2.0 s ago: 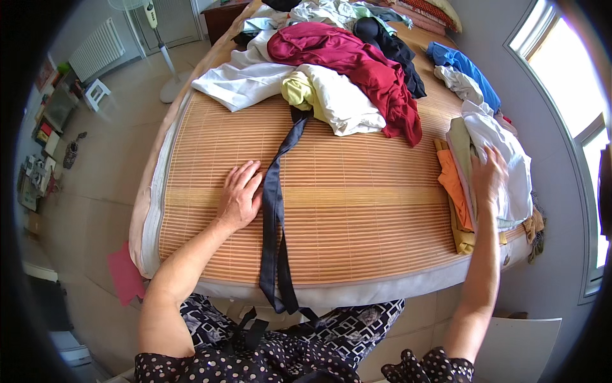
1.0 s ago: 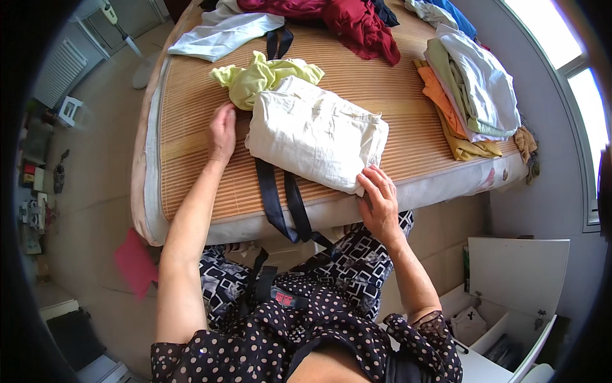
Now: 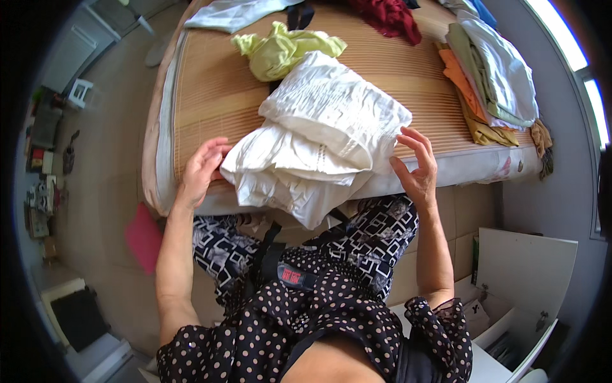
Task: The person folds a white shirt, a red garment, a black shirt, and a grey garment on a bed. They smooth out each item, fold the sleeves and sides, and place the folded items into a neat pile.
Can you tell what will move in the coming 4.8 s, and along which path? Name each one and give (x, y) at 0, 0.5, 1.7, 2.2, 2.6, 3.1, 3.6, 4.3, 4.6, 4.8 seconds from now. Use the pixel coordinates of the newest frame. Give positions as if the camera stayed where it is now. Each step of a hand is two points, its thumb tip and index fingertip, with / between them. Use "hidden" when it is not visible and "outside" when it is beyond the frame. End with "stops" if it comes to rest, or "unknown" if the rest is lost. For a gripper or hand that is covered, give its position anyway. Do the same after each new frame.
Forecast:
white embroidered shirt: (316, 139) (297, 135) (291, 138) (284, 130) (282, 128) (291, 119) (305, 130) (291, 133) (280, 128) (261, 135)
left hand: (222, 156)/(228, 146) (193, 139)/(190, 119) (272, 208)/(262, 181) (169, 16)/(172, 12) (198, 117)/(199, 105) (247, 188)/(245, 169) (248, 191)/(249, 180) (187, 144)/(185, 134) (207, 145)/(197, 128) (223, 174)/(220, 159)
right hand: (394, 161)/(401, 137) (432, 119)/(423, 117) (357, 102)/(355, 95) (350, 26)/(342, 21) (320, 119)/(319, 107) (375, 151)/(371, 144) (404, 213)/(398, 210) (404, 209)/(399, 203) (377, 216)/(369, 209) (377, 218)/(371, 211)

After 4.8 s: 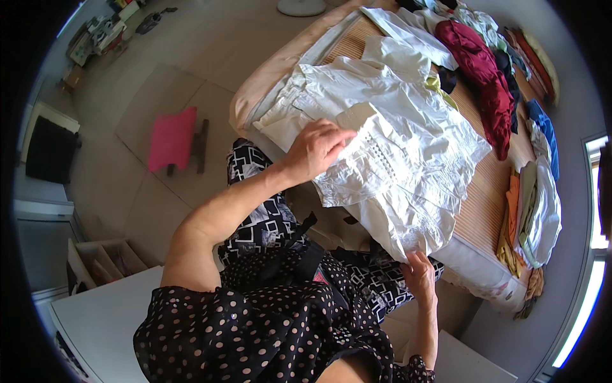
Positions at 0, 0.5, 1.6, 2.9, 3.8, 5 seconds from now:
white embroidered shirt: (382, 144) (368, 161) (359, 164) (348, 158) (368, 115) (374, 126)
yellow-green garment: (438, 88) (438, 88) (438, 88) (451, 110) (491, 148) (491, 148)
left hand: (338, 147)/(351, 135) (187, 221)/(194, 216) (262, 138)/(262, 130) (219, 160)/(226, 149) (274, 26)/(280, 18) (287, 194)/(285, 178)
right hand: (405, 267)/(406, 259) (413, 272)/(411, 266) (400, 297)/(403, 290) (441, 116)/(450, 118) (517, 85)/(515, 89) (432, 183)/(431, 180)

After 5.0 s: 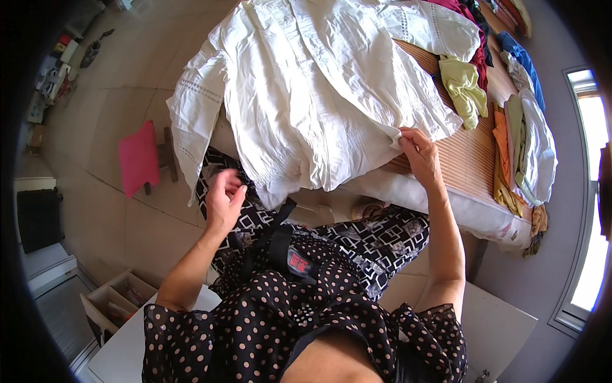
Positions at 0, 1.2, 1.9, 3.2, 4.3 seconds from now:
white embroidered shirt: (320, 91) (316, 81) (286, 78) (327, 86) (301, 87)
left hand: (246, 190)/(239, 174) (232, 181)/(244, 183) (108, 155)/(101, 148) (257, 73)/(254, 48) (199, 59)/(203, 46)
right hand: (402, 139)/(400, 135) (391, 168)/(385, 157) (395, 165)/(388, 154) (429, 97)/(423, 93) (316, 60)/(305, 44)

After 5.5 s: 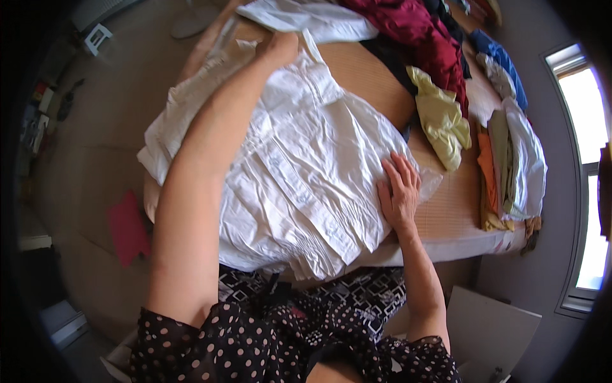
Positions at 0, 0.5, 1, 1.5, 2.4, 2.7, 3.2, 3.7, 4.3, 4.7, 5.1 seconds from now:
white embroidered shirt: (301, 168) (289, 173) (276, 184) (282, 194) (266, 175) (269, 167) (266, 159) (281, 171) (265, 164) (285, 173) (279, 174)
left hand: (297, 50)/(292, 46) (277, 63)/(277, 58) (220, 268)/(226, 261) (225, 278)/(235, 260) (175, 229)/(184, 227) (176, 156)/(165, 138) (196, 176)/(197, 162) (157, 122)/(155, 110) (162, 94)/(164, 90) (238, 188)/(242, 182) (240, 191)/(245, 183)
right hand: (382, 183)/(387, 163) (384, 175)/(388, 156) (423, 234)/(413, 230) (350, 264)/(335, 256) (361, 276)/(354, 272) (367, 106)/(363, 107) (326, 58)/(331, 60) (319, 68)/(321, 50) (295, 96)/(294, 74) (293, 102)/(300, 76) unknown

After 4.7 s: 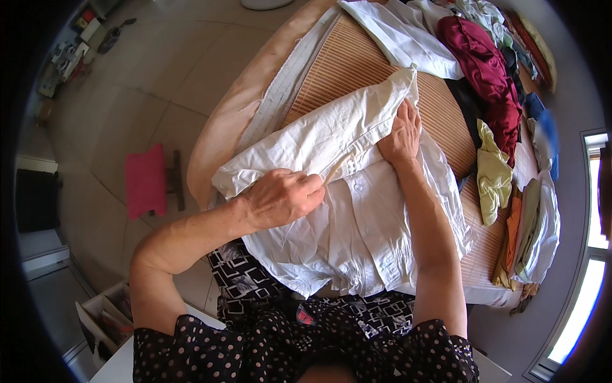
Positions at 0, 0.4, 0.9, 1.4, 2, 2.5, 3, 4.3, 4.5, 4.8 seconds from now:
white embroidered shirt: (344, 187) (344, 189) (343, 188) (343, 187) (329, 190) (335, 196) (360, 258) (350, 169) (351, 167) (346, 166)
left hand: (308, 196)/(314, 191) (309, 199)/(317, 193) (304, 211)/(314, 204) (292, 195)/(304, 188) (207, 213)/(198, 199) (185, 178)/(184, 175) (136, 101)/(152, 86) (234, 97)/(233, 83) (229, 115)/(233, 107) (210, 149)/(210, 148)

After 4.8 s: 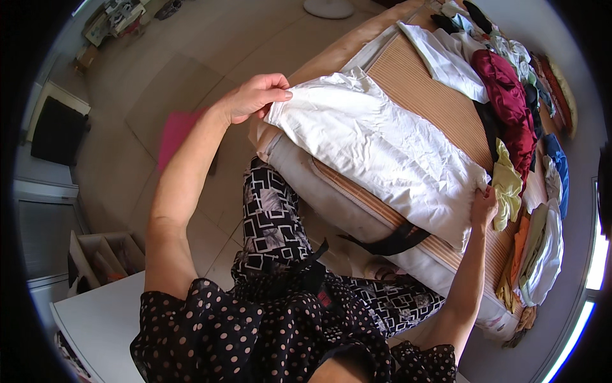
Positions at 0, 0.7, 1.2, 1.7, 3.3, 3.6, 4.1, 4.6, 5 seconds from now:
white embroidered shirt: (382, 153) (390, 157) (469, 118) (374, 78) outside (414, 97) (394, 133) (372, 149) (365, 154)
left hand: (289, 95)/(287, 97) (309, 137)/(333, 127) (348, 94)/(362, 72) outside unknown
right hand: (480, 188)/(483, 188) (382, 107)/(392, 91) (566, 101)/(559, 85) (540, 72)/(532, 68) unknown

